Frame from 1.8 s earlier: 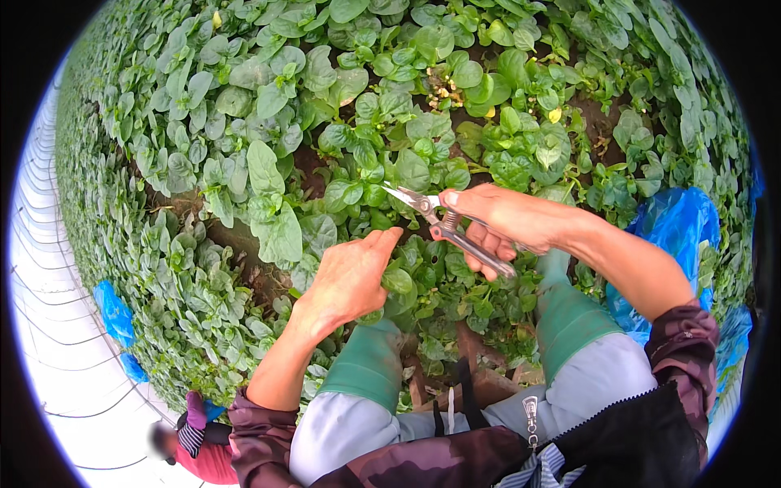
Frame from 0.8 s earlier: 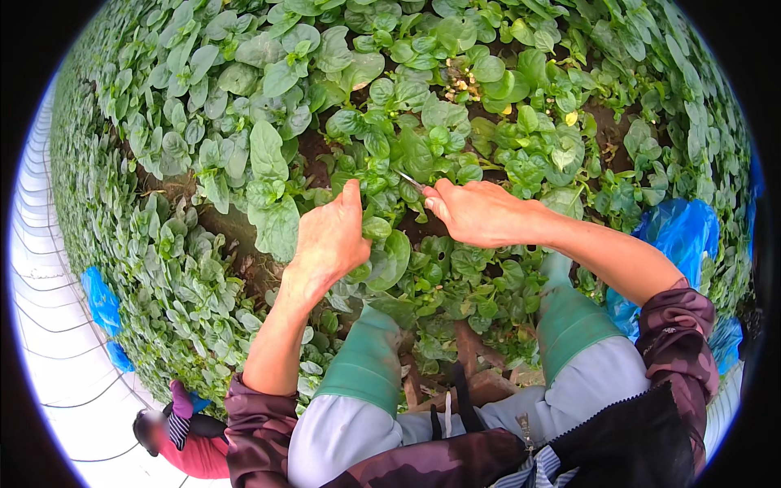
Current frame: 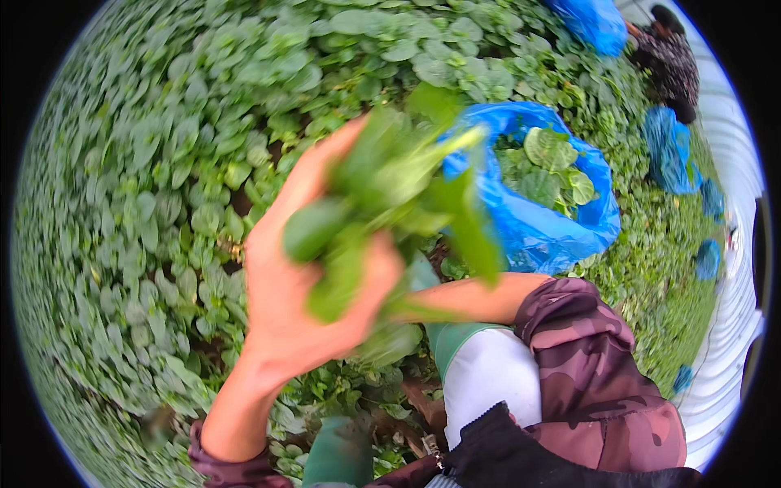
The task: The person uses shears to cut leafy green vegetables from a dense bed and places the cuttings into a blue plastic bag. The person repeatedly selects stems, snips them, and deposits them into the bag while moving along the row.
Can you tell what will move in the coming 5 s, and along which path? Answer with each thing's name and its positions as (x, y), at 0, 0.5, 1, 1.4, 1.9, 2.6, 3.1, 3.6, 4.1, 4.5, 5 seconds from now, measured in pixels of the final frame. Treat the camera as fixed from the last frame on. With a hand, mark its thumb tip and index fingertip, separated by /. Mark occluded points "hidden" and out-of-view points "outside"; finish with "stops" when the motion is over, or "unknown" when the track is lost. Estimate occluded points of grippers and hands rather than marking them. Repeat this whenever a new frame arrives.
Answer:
metal pruning shears: hidden hidden hidden (297, 339) (299, 337) (302, 335) (335, 335) (376, 333) (363, 328) stops
blue plastic bag: (537, 189) (537, 189) (537, 189) (494, 189) stops
bunch of cut leafy greens: (390, 201) (534, 181) stops
thin leafy sprig: hidden hidden (532, 114) (532, 114) (532, 114) (532, 114) (486, 98) (517, 84) (399, 174) (374, 207) hidden
left hand: (356, 242)/(347, 134) (491, 253)/(511, 245) (449, 197)/(423, 160) (356, 149)/(355, 155) (488, 168)/(486, 161) (289, 125)/(287, 123) (484, 153)/(486, 150) (432, 81)/(429, 79) (338, 183)/(347, 187) (320, 202)/(322, 201) (346, 285)/(335, 258)
right hand: (311, 349)/(320, 343) (346, 340)/(351, 345) (358, 338)/(353, 347) (328, 343)/(340, 336) (353, 341)/(354, 342) (336, 342)/(343, 328) (337, 347)/(323, 318) (338, 329)/(329, 322) (384, 184)/(360, 159) (419, 216)/(409, 198) (429, 298)/(424, 283)

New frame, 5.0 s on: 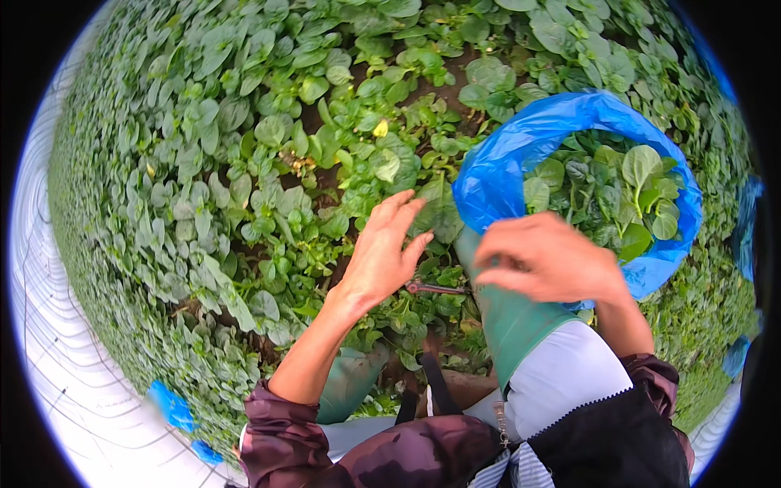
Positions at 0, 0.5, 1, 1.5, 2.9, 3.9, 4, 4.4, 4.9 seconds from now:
metal pruning shears: (421, 288) (421, 288) (414, 267) (368, 308) (308, 317) (315, 304) (310, 301) (309, 329) (299, 327)
bunch of cut leafy greens: hidden hidden hidden hidden hidden (312, 304) (304, 314) (285, 336) (297, 322)
left hand: (413, 230)/(410, 199) (398, 282)/(395, 257) (419, 275)/(426, 251) (369, 317)/(373, 295) (325, 331)/(311, 329) (320, 318)/(303, 310) (314, 322)/(300, 317) (296, 340)/(291, 326) (304, 333)/(291, 316)
right hand: (490, 277)/(491, 260) (456, 219)/(446, 198) (480, 210)/(473, 190) (509, 205)/(511, 196) (313, 302)/(347, 314) (320, 290)/(340, 304) (315, 284)/(336, 300) (312, 315)/(337, 331) (300, 311)/(326, 324)

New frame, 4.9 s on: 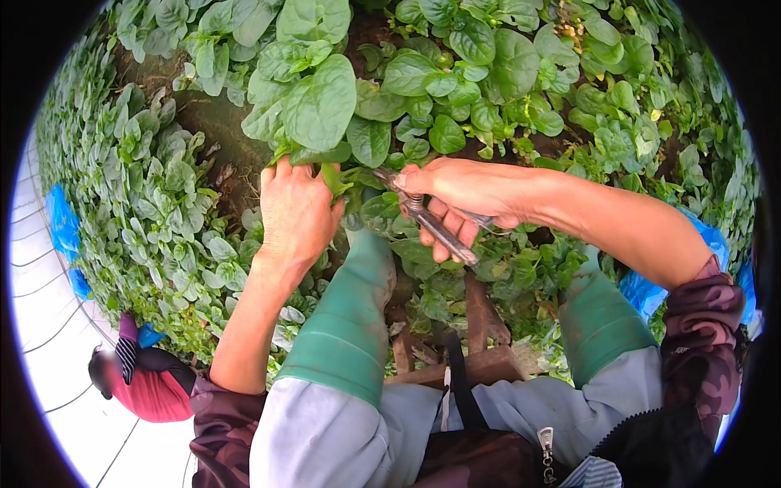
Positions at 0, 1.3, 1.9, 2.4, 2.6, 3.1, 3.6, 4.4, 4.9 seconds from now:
metal pruning shears: (421, 207) (417, 225) (436, 218) (493, 167) (506, 159) (558, 172) (541, 171) (500, 218) (471, 188)
bunch of cut leafy greens: (336, 181) (358, 204) (331, 222) (408, 226) (445, 221) (401, 230) (470, 224) (416, 216) (348, 191)
left hand: (335, 203)/(333, 165) (346, 225)/(340, 199) (338, 223)/(338, 203) (409, 230)/(419, 202) (458, 234)/(467, 190) (408, 249)/(421, 221) (464, 249)/(476, 204) (439, 230)/(429, 200) (325, 195)/(328, 183)
right hand: (404, 175)/(418, 217) (395, 199)/(431, 240) (430, 202)/(453, 234) (476, 224)/(489, 188) (482, 205)/(486, 171) (548, 250)/(528, 203) (527, 205)/(520, 181) (511, 245)/(505, 226) (466, 160)/(471, 205)

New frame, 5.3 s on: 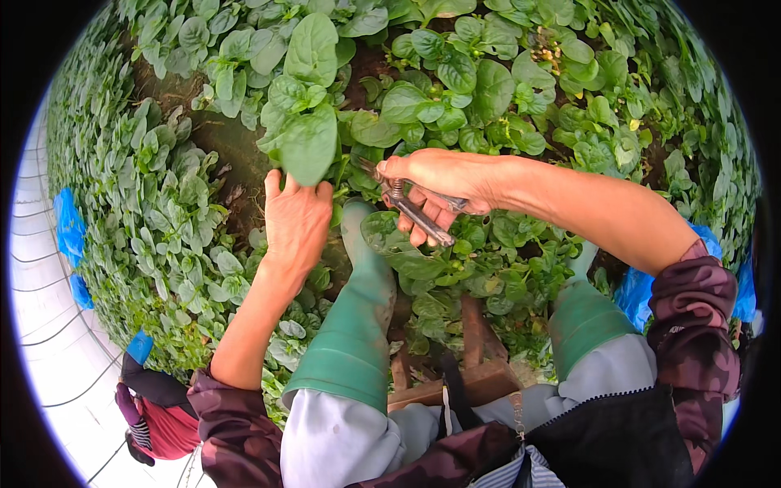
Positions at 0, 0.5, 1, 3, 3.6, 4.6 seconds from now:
metal pruning shears: (400, 198) (422, 188) (385, 144) (356, 137) (412, 178) (368, 159)
bunch of cut leafy greens: (330, 205) (341, 192) (280, 105) (306, 146) (275, 191) (325, 193)
left hand: (315, 202)/(316, 194) (316, 205)/(325, 187) (264, 150)/(288, 86) (300, 159)/(298, 131) (304, 213)/(310, 195) (311, 186)/(290, 138)
right hand: (383, 162)/(395, 206) (407, 157)/(415, 199) (372, 111)/(375, 158) (325, 119)/(364, 139) (393, 153)/(418, 191) (343, 148)/(377, 165)

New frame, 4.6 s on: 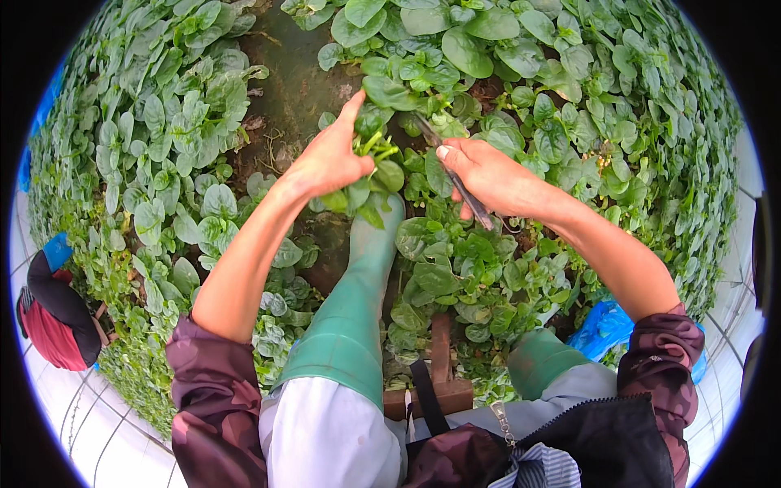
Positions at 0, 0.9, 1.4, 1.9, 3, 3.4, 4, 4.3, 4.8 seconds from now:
metal pruning shears: (449, 168) (528, 216) (497, 209) (524, 242) (548, 228) (550, 230) (567, 204) (565, 207) (562, 199)
bunch of cut leafy greens: (369, 173) (383, 205) (420, 218) (376, 227) (483, 188) (479, 182) (426, 123) (429, 128) (373, 148)
left hand: (360, 159)/(360, 101) (359, 204)/(380, 183) (401, 205)/(422, 188) (354, 230)/(380, 206) (460, 168)/(524, 134) (461, 166)/(487, 140) (469, 168)/(484, 147) (469, 176)/(487, 156) (417, 197)/(438, 179)
right hand: (438, 148)/(449, 176) (535, 196)/(524, 227) (493, 193)/(498, 218) (533, 227)/(525, 258) (562, 210)/(538, 237) (565, 209)/(538, 237) (576, 180)/(555, 217) (570, 183)/(553, 219) (568, 179)/(548, 216)

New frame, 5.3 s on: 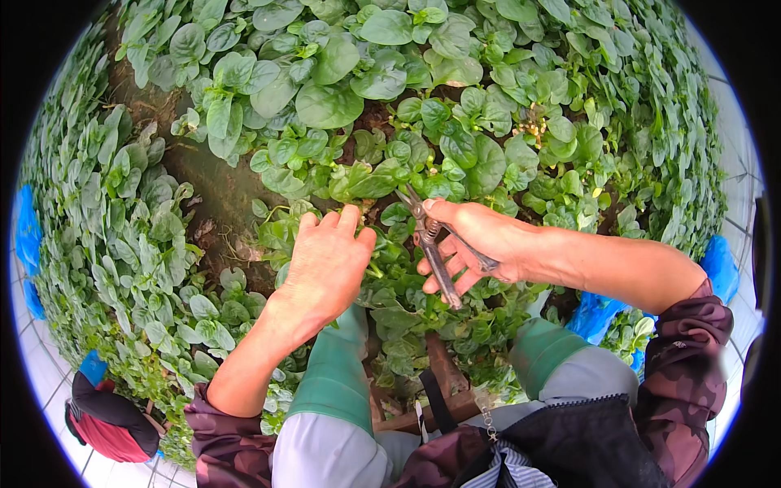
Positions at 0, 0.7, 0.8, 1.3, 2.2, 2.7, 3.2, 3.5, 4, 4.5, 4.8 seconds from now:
metal pruning shears: (432, 237) (472, 225) (529, 214) (516, 204) (498, 206) (482, 244) (509, 245) (549, 225) (433, 83) (460, 83) (422, 52)
bunch of cut leafy greens: (366, 262) (356, 250) (368, 212) (399, 167) (417, 160) (684, 341) (647, 328) stops
small green leaf cutting: hidden hidden hidden hidden hidden hidden hidden hidden (386, 13) outside hidden
left hand: (345, 262)/(355, 243) (325, 257)/(341, 239) (343, 219)/(356, 204) (388, 167)/(405, 159) (381, 168)/(414, 147) (656, 382)/(662, 374) (609, 333)/(612, 330) (503, 95)/(507, 83) (379, 27)/(384, 17) outside/(251, 3) (316, 10)/outside
right hand: (432, 203)/(422, 247) (484, 207)/(479, 247) (538, 194)/(519, 233) (520, 180)/(513, 219) (503, 186)/(497, 224) (504, 295)/(494, 309) (529, 291)/(511, 307) (564, 209)/(535, 241) (442, 59)/(410, 85) (469, 64)/(441, 93) (434, 32)/(401, 57)

